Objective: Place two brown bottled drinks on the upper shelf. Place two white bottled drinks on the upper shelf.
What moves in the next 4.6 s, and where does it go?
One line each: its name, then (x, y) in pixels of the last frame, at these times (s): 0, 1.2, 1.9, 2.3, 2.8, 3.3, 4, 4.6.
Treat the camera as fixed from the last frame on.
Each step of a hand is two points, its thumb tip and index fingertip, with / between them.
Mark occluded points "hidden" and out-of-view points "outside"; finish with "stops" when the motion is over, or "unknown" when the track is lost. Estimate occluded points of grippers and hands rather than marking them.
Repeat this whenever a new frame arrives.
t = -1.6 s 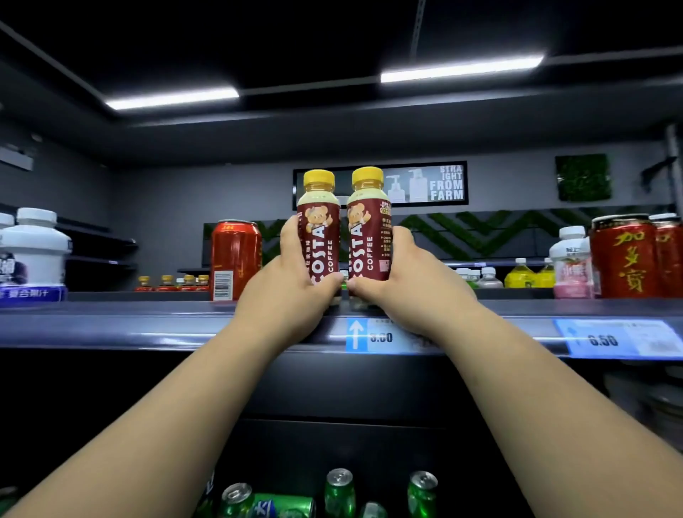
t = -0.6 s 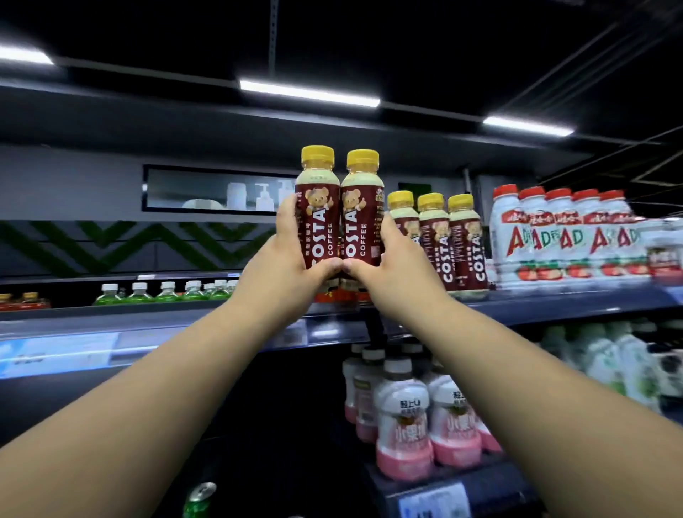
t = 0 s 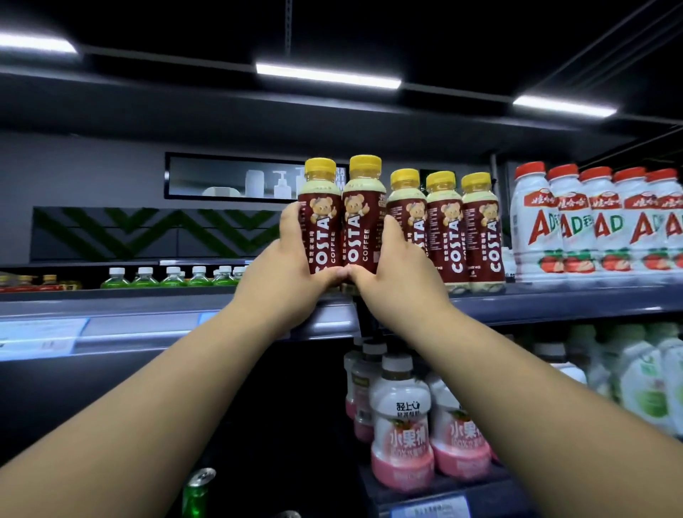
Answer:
left hand: (351, 266)/(299, 196) (372, 276)/(312, 204) (388, 297)/(369, 254) (360, 359)/(341, 308) outside outside unknown
right hand: (347, 264)/(381, 221) (418, 280)/(424, 247) (410, 302)/(411, 253) (396, 333)/(403, 273) outside outside unknown

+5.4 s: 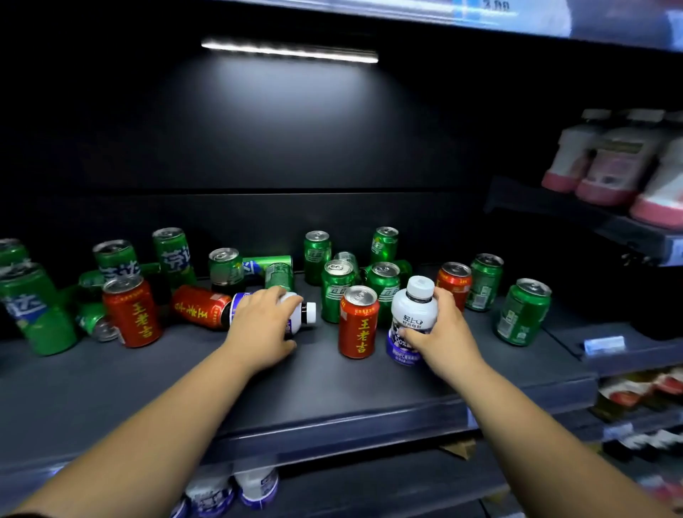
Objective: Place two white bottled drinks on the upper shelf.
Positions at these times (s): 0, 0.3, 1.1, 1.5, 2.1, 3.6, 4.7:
white and purple juice bottle: (272, 313) (268, 314) (225, 365) (223, 370) (222, 362) (212, 362) hidden
white and purple juice bottle: (412, 321) (409, 331) (293, 359) (289, 357) (292, 353) (275, 361) hidden
left hand: (289, 350)/(294, 306) (283, 345)/(291, 306) (235, 381)/(216, 328) (246, 400)/(203, 341) (237, 410)/(211, 348) (231, 414)/(202, 337) unknown
right hand: (401, 333)/(423, 293) (398, 342)/(420, 307) (277, 379)/(302, 323) (275, 381)/(295, 322) (267, 398)/(302, 346) (250, 422)/(293, 325) unknown

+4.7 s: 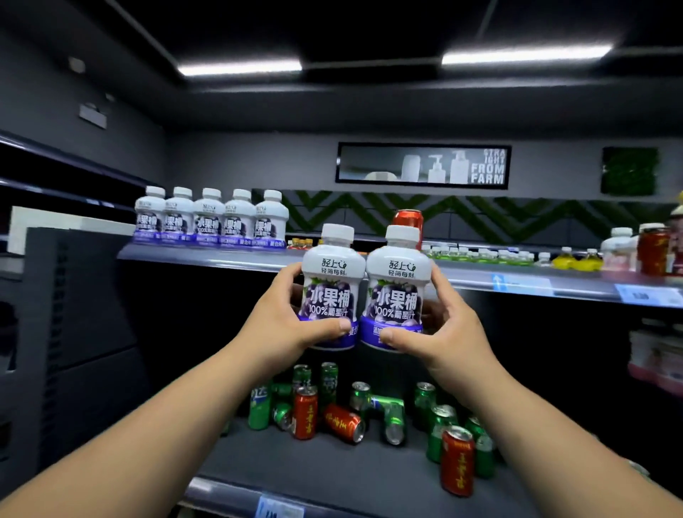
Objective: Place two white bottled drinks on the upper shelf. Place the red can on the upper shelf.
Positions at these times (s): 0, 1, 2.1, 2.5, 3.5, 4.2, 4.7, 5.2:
white and purple juice bottle: (332, 288) (321, 217) (313, 226) (303, 224) stops
white and purple juice bottle: (396, 290) (356, 217) (349, 226) (338, 226) stops
red herbal tea can: (407, 228) (407, 228) (407, 228) (407, 228) (407, 228) (430, 234) (548, 221) (555, 232)
left hand: (350, 331)/(321, 268) (328, 237)/(302, 200) (312, 242)/(295, 206) (309, 239)/(292, 198) (327, 250)/(321, 216) (441, 249)/(419, 207) (534, 228)/(534, 203) (541, 253)/(538, 239)
right hand: (378, 343)/(417, 261) (336, 240)/(365, 206) (328, 241)/(362, 220) (319, 246)/(348, 208) (344, 251)/(356, 222) (462, 255)/(471, 229) (530, 247)/(551, 215) (553, 253)/(566, 226)

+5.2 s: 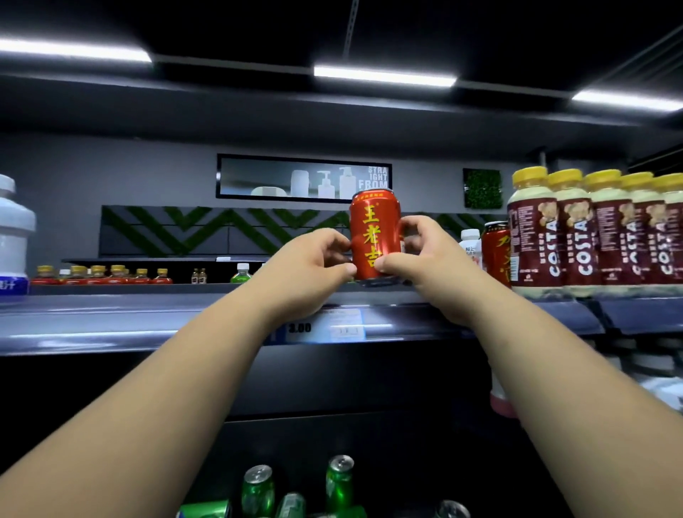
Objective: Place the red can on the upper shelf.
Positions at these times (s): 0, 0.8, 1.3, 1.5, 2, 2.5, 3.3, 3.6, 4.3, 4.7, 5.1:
red herbal tea can: (376, 235) (360, 250) stops
red herbal tea can: hidden hidden outside outside outside outside outside outside outside outside (275, 495)
red herbal tea can: outside outside outside outside outside outside outside outside outside outside (206, 498)
left hand: (355, 269)/(354, 246) (357, 275)/(335, 248) (338, 460)/(335, 376) outside/(302, 497) outside outside outside outside outside outside outside/(189, 469)
right hand: (369, 266)/(390, 224) (358, 271)/(379, 260) (345, 465)/(359, 346) outside/(337, 491) outside outside outside outside outside outside outside/(302, 429)

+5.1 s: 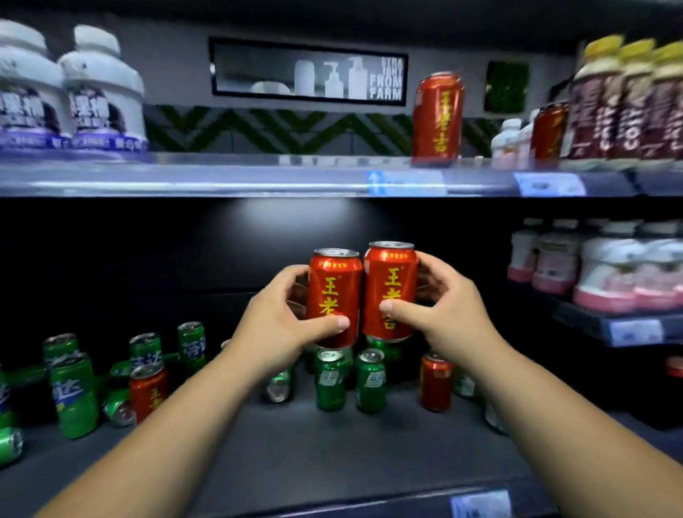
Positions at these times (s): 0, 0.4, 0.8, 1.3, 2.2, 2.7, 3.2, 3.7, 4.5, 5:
red herbal tea can: (390, 290) (515, 153) (508, 92) (483, 125) stops
red herbal tea can: (334, 298) (432, 157) (397, 82) (387, 126) stops
red herbal tea can: (435, 381) (435, 381) (435, 381) (435, 381) (435, 381) (435, 381) (435, 381) (435, 381) (435, 376) (321, 409)
left hand: (348, 327)/(325, 276) (462, 179)/(420, 131) (423, 89)/(380, 56) (407, 131)/(378, 108) (417, 131)/(373, 97) (419, 127)/(372, 81) (443, 181)/(411, 111) (439, 391)/(423, 336) (403, 419)/(394, 387) (340, 441)/(313, 395)
right hand: (378, 311)/(400, 256) (510, 161)/(534, 101) (501, 93)/(530, 49) (482, 126)/(489, 96) (471, 136)/(490, 95) (468, 138)/(497, 89) (472, 169)/(503, 95) (476, 380)/(472, 338) (431, 375)/(440, 344) (334, 410)/(334, 366)

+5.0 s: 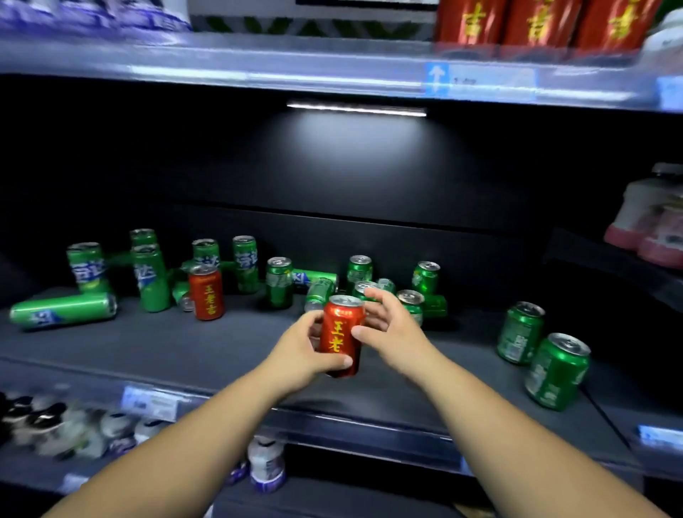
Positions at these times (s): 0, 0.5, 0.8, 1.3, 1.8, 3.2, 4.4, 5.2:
red herbal tea can: (341, 335) (248, 316) (242, 311) (255, 304) (340, 235) outside outside outside
red herbal tea can: (206, 292) (206, 292) (201, 290) (216, 295) (297, 238) outside outside outside
left hand: (351, 367)/(336, 321) (216, 332)/(203, 307) (207, 307)/(187, 283) (220, 300)/(207, 277) (294, 243)/(294, 213) outside (418, 15)/outside (416, 12)/outside
right hand: (353, 339)/(361, 298) (244, 326)/(259, 289) (234, 319)/(257, 285) (252, 307)/(273, 276) (343, 234)/(369, 202) outside outside (650, 19)/outside

